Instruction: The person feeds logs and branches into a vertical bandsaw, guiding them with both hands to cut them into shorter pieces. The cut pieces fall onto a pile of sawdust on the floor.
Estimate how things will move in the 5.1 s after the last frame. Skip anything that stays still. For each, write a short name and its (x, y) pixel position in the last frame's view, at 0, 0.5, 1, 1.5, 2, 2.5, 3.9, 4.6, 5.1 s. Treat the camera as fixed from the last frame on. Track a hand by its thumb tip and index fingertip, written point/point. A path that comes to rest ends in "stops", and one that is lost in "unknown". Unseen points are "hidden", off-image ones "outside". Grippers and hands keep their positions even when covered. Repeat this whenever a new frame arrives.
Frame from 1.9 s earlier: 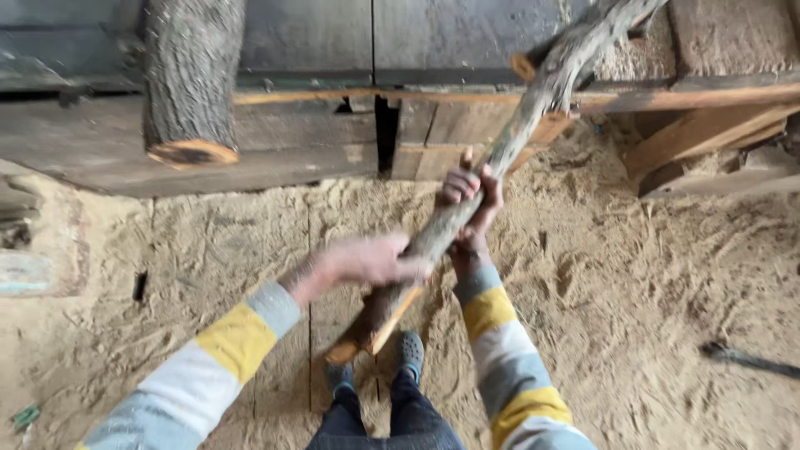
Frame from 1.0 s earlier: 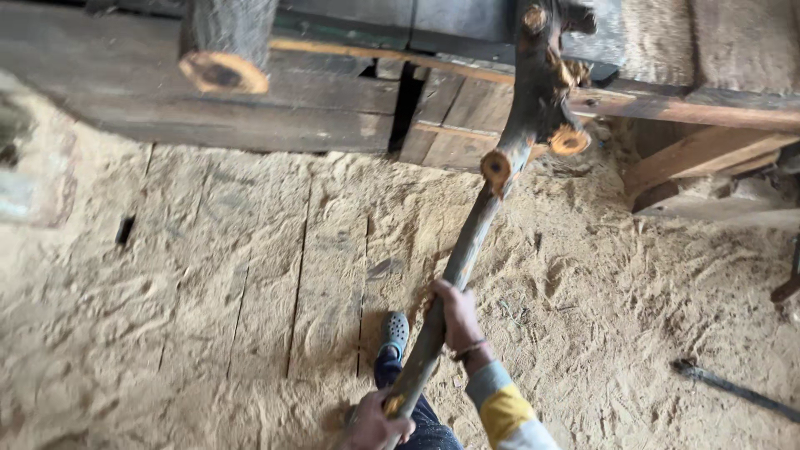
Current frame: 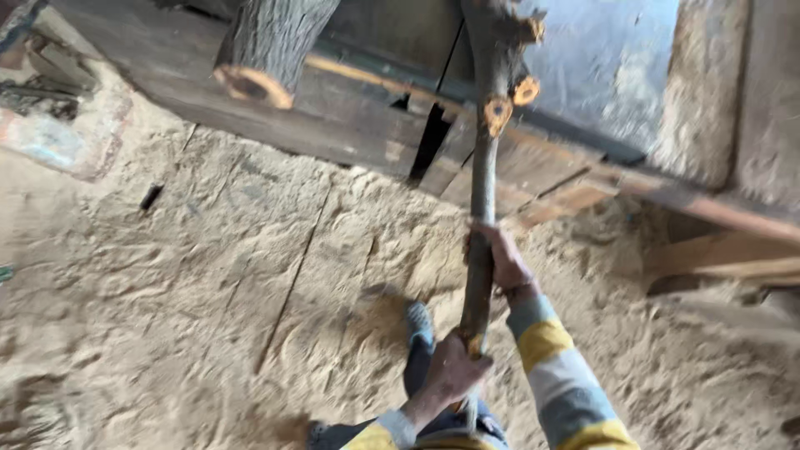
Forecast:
knotty branch with cut stubs: (488, 156) (512, 80) (519, 27) (496, 136) (520, 75) (524, 45) outside outside outside
left hand: (489, 356)/(478, 346) (511, 280)/(496, 270) (513, 178)/(505, 182) (445, 335)/(436, 320) (555, 257)/(540, 241) (587, 238)/(569, 221) (543, 8)/outside (432, 18)/outside (444, 1)/outside
right hand: (470, 219)/(469, 229) (482, 185)/(495, 184) (492, 98)/(499, 103) (445, 245)/(458, 238) (513, 159)/(521, 140) (538, 143)/(549, 118) outside outside outside

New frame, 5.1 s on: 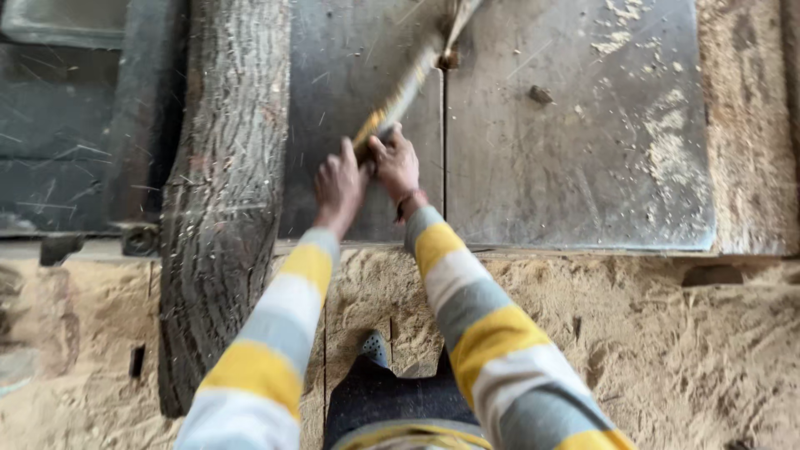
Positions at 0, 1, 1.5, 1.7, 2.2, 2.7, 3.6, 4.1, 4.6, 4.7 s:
log with orange patches: hidden hidden outside outside (728, 126) (608, 227) (587, 219) (386, 262) (377, 222) (382, 208)
left hand: (367, 165)/(345, 138) (707, 251)/(701, 212) outside outside (610, 251)/(568, 190) (575, 423)/(540, 363) (575, 373)/(566, 352) (304, 446)/(315, 408) (312, 394)/(315, 367) (322, 379)/(324, 360)

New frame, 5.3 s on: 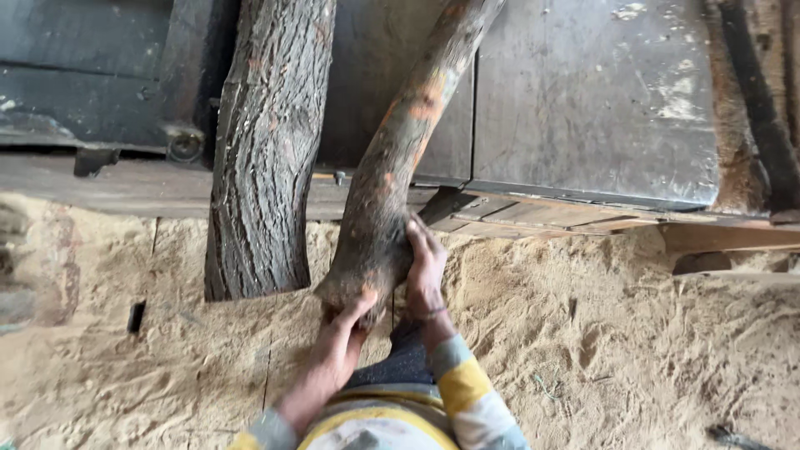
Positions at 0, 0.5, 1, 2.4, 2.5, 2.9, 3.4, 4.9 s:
log with orange patches: (406, 138) (411, 77) (433, 64) outside outside outside hidden hidden
thin dark crooked branch: (756, 100) (756, 100) (756, 100) (756, 100) (756, 100) (705, 84) (596, 110) (325, 13)
left hand: (369, 302)/(367, 289) (384, 175)/(431, 175) (484, 202)/(440, 149) (502, 68)/(485, 56) (495, 58)/(465, 36) (537, 159)/(527, 134) (569, 250)/(541, 211) (340, 61)/(295, 54)
right hand: (414, 228)/(412, 215) (410, 124)/(455, 97) (444, 158)/(490, 116) (477, 66)/(524, 14) (498, 31)/outside (684, 178)/(721, 162) (529, 176)/(546, 175) (404, 124)/(419, 101)

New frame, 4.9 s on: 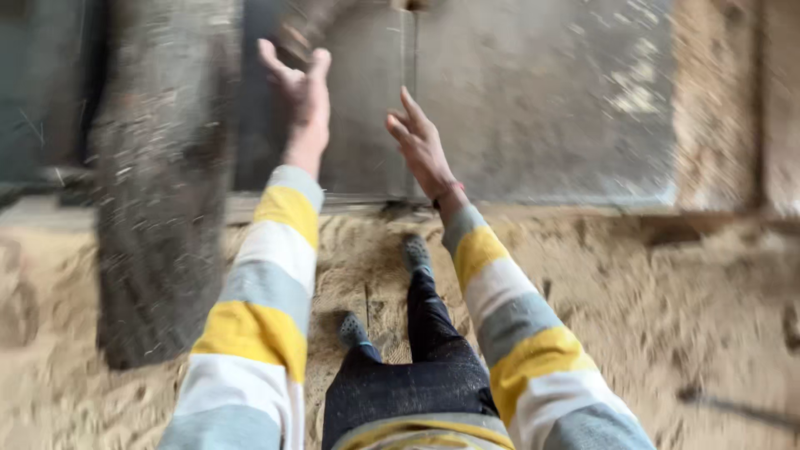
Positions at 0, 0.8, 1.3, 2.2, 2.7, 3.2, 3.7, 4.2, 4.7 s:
slender curved grey branch: hidden hidden hidden (526, 179) (342, 175) (363, 106) (424, 63) (438, 54) (499, 50)
left hand: (322, 63)/(270, 54) (749, 227)/(750, 190) (797, 265)/(798, 216) (467, 312)/(470, 311) (327, 348)/(325, 339) (359, 194)/(365, 201) (482, 162)/(447, 137) (487, 147)/(463, 131) (513, 135)/(500, 126)
right hand: (393, 128)/(407, 101) outside outside (452, 377)/(446, 342) (306, 406)/(306, 393) (351, 240)/(357, 231) (470, 176)/(477, 122) (488, 176)/(499, 116) (490, 164)/(503, 142)

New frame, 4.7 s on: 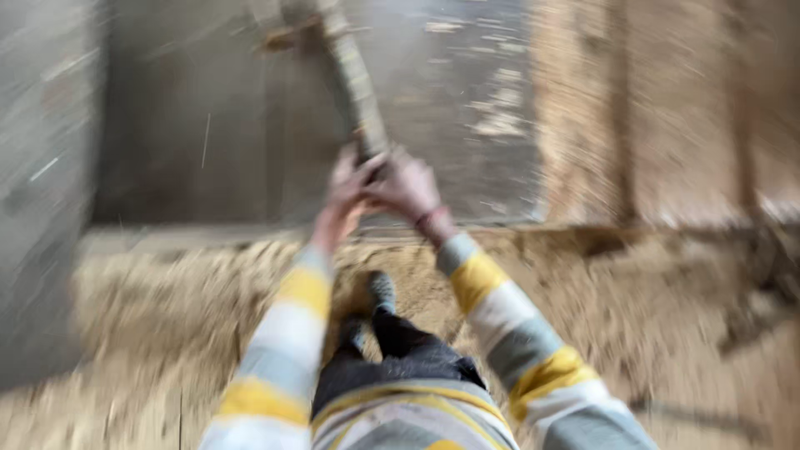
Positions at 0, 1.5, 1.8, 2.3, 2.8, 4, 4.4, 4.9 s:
left hand: (378, 155)/(373, 148) outside outside outside outside outside outside outside
right hand: (363, 184)/(377, 162) outside outside outside outside outside outside outside

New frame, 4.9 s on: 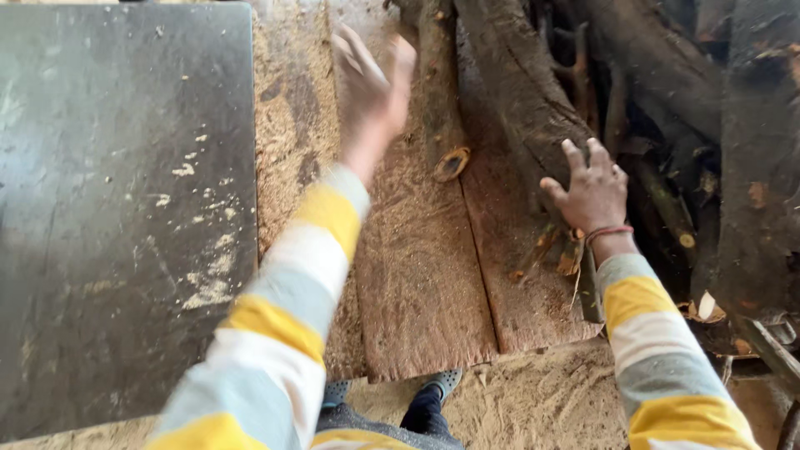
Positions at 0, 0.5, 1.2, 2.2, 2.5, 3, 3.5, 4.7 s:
thick cracked forked log: (525, 87) (519, 129) (472, 168) (446, 140) (434, 154) (420, 316) (423, 385) outside
brown log with orange-ringed end: (438, 87) (438, 87) (438, 87) (375, 100) (370, 105) (309, 266) stops
left hand: (404, 36)/(339, 22) (423, 153)/(397, 146) (407, 217)/(390, 211) (389, 160)/(342, 126) (385, 173)/(337, 138) (370, 386)/(341, 361) outside outside
right hand: (540, 183)/(567, 139) (523, 194)/(570, 144) (458, 245)/(517, 193) (452, 256)/(513, 199) (454, 285)/(516, 226) outside/(542, 449) outside outside

